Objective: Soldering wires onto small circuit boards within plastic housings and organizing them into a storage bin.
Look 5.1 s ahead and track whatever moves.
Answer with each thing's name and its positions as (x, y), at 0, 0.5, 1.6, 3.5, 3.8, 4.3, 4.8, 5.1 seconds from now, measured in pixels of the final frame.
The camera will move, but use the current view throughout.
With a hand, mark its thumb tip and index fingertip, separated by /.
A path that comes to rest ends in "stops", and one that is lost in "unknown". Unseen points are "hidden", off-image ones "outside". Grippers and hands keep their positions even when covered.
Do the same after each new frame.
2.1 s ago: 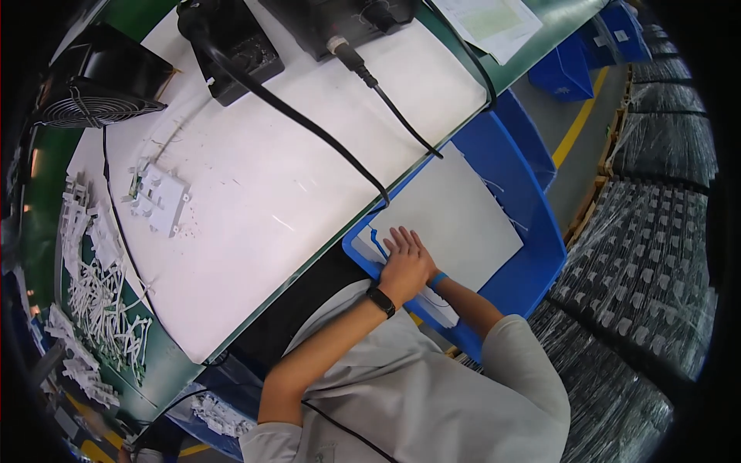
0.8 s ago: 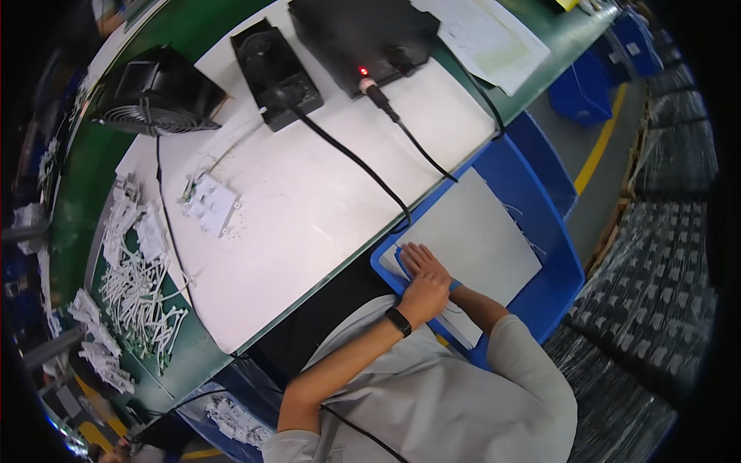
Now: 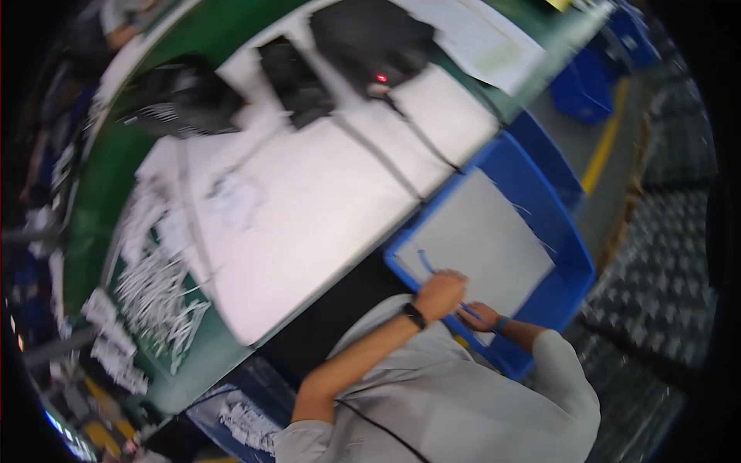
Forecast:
white plastic housing with wired circuit board: (235, 199) (235, 199) (218, 202) (534, 297) (441, 245) (420, 242) (414, 249) (415, 251)
bunch of wired white plastic housings: (153, 214) (153, 214) (158, 212) (319, 349) (337, 301) (343, 301) (353, 311) (348, 305)
left hand: (458, 291)/(458, 285) (442, 343)/(444, 320) (161, 224)/(144, 209) (189, 349)/(215, 321) (263, 308)/(277, 294) (283, 320)/(292, 316) (298, 335)/(299, 328) (299, 331)/(301, 326)
right hand: (463, 321)/(458, 313) (463, 255)/(477, 244) (219, 173)/(224, 116) (558, 252)/(552, 261) (451, 236)/(445, 237) (418, 241)/(418, 222) (412, 254)/(415, 232) (405, 256)/(419, 242)

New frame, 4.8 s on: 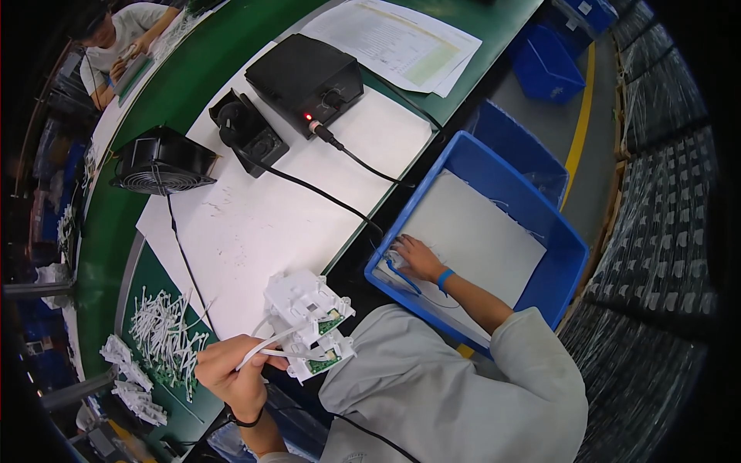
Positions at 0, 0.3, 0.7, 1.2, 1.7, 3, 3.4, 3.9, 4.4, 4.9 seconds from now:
bunch of wired white plastic housings: (308, 323) (306, 319) (307, 327) (303, 329) (304, 332) (409, 319) (460, 255) (444, 262) (442, 238) (440, 240)
left hand: (258, 344)/(268, 342) (263, 342)/(271, 341) (262, 353)/(273, 351) (259, 357)/(269, 354) (271, 360)/(274, 352) (421, 345)/(427, 324) (480, 265)/(476, 268) (458, 312)/(449, 304) (452, 311)/(442, 307) (456, 310)/(448, 303)
right hand: (397, 267)/(396, 245) (392, 270)/(403, 254) (390, 267)/(396, 254) (392, 267)/(395, 251) (440, 272)/(430, 253) (515, 285)/(526, 257) (492, 262)/(484, 255) (479, 259)/(479, 265) (458, 212)/(450, 211) (466, 208)/(459, 218)

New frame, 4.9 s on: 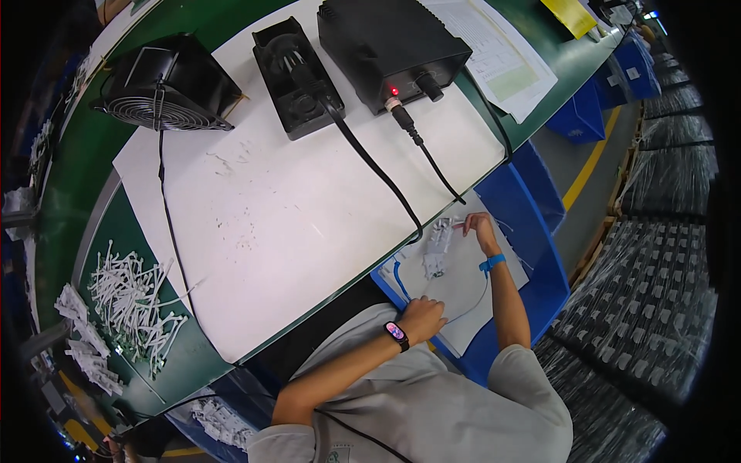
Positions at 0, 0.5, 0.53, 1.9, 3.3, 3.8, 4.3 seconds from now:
bunch of wired white plastic housings: (438, 243) (444, 237) (442, 239) (424, 243) (430, 239) (424, 237) (425, 236)
left hand: (444, 320)/(436, 311) (445, 319)/(440, 307) (445, 319)/(440, 307) (447, 310)/(444, 292) stops
right hand: (472, 220)/(463, 227) (450, 223)/(464, 211) (447, 224)/(462, 211) (421, 229)/(429, 213) (437, 222)/(453, 204) (423, 232)/(430, 241) (423, 240)/(430, 244)

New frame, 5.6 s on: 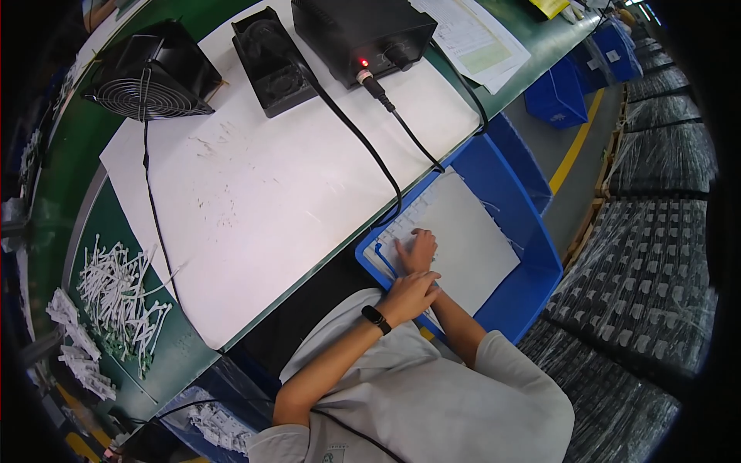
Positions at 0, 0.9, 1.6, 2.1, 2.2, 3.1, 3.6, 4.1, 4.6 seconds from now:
bunch of wired white plastic housings: (411, 220) (444, 207) (441, 194) (437, 194) (438, 195) (436, 197) hidden hidden hidden
white plastic housing: hidden hidden hidden hidden hidden hidden (70, 387) (81, 338) (76, 328)
left hand: (438, 289)/(435, 276) (437, 287)/(436, 275) (437, 289)/(436, 277) (437, 288)/(436, 275) (438, 288)/(437, 275) (444, 313)/(442, 288) (238, 400)/(199, 352) (90, 336)/(88, 343) (93, 319)/(85, 332)
right hand: (395, 242)/(417, 232) (465, 212)/(472, 198) (449, 197)/(455, 174) (446, 191)/(451, 173) (442, 187)/(448, 170) (443, 197)/(453, 191) (358, 365)/(356, 352) (111, 356)/(106, 352) (108, 334)/(107, 327)

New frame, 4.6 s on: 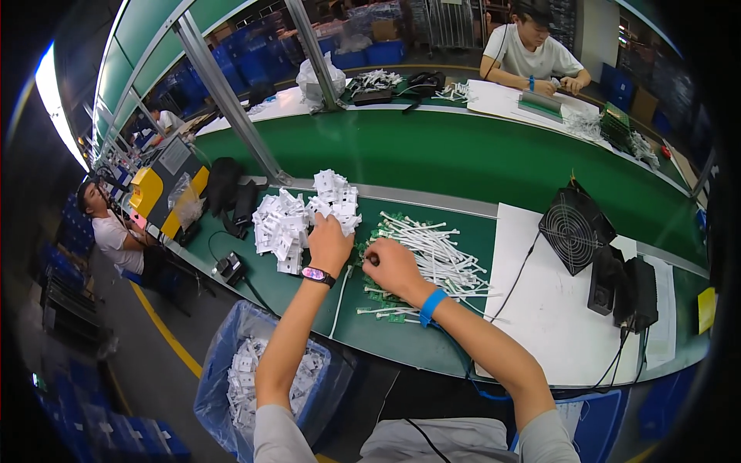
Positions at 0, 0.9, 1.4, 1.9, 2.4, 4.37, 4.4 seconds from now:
white plastic housing: (336, 215) (405, 194) (441, 220) (461, 241) (465, 248) (540, 291) (539, 293)
small green circuit board with white wire: (368, 255) (425, 185) (453, 209) (471, 228) (473, 238) (546, 295) (544, 297)
black soldering iron: (618, 277) (618, 277) (618, 277) (618, 277) (618, 277) (602, 308) (601, 311)
left hand: (350, 233)/(331, 224) (402, 195)/(411, 196) (432, 216)/(441, 216) (454, 228)/(462, 235) (475, 236)/(466, 241) (520, 309)/(543, 289) (518, 311)/(543, 293)
right hand: (366, 261)/(370, 258) (438, 185)/(437, 181) (462, 211)/(461, 209) (477, 230)/(481, 233) (477, 235)/(477, 236) (593, 302)/(596, 302) (594, 304)/(597, 304)

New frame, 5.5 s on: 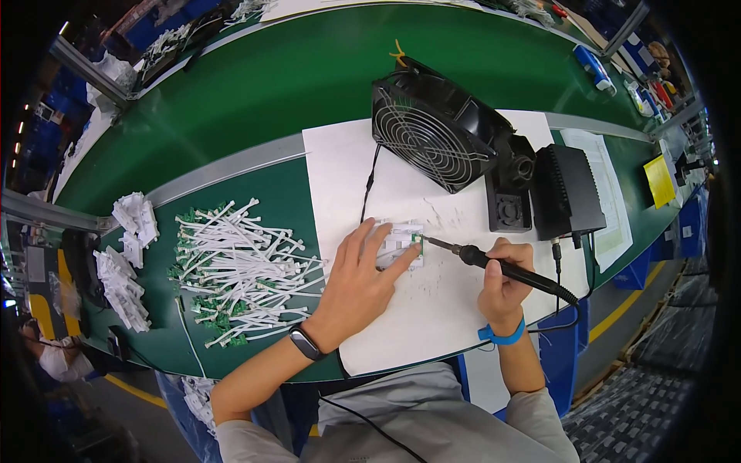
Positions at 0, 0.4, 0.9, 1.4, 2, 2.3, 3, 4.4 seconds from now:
white plastic housing: (399, 244) (400, 243) (401, 244) (396, 244) (397, 245) (398, 245) (409, 232) hidden
small green circuit board with white wire: (417, 242) (417, 241) (417, 245) (412, 246) (412, 245) (412, 245) (422, 219) hidden
black soldering iron: (498, 265) (494, 259) (511, 269) (502, 274) (503, 274) (498, 274) (519, 265) (489, 275)
left hand: (380, 279)/(414, 247) (380, 278)/(415, 245) (377, 275)/(414, 241) (373, 274)/(411, 242) (375, 274)/(410, 242) (374, 274)/(410, 241) (408, 263)/(410, 233) unknown
right hand: (483, 259)/(492, 252) (491, 250)/(499, 247) (500, 261)/(508, 258) (483, 268)/(492, 265) (483, 267)/(494, 265) (477, 270)/(488, 264) (502, 254)/(512, 253) (476, 260)/(494, 266)

